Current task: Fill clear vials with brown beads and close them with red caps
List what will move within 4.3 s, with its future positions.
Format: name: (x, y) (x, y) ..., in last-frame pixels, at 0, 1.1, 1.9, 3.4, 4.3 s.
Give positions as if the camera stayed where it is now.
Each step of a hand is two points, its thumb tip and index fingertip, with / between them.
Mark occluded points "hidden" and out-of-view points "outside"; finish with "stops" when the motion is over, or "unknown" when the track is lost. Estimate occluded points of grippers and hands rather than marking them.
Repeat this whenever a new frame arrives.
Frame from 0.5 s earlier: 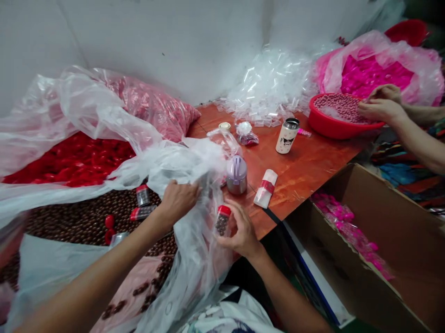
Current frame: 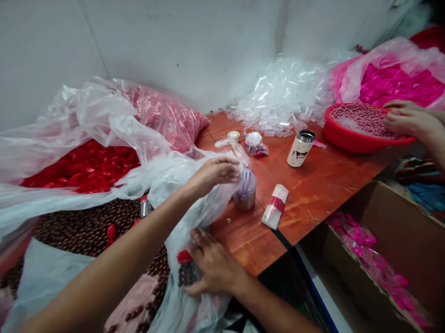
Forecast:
bead-filled clear vial with red cap: (185, 269) (186, 262) (186, 261) outside outside
left hand: (232, 170)/(237, 166) (225, 177)/(227, 169) unknown
right hand: (183, 297)/(187, 246) (186, 286)/(189, 242) (186, 287)/(188, 241) outside outside

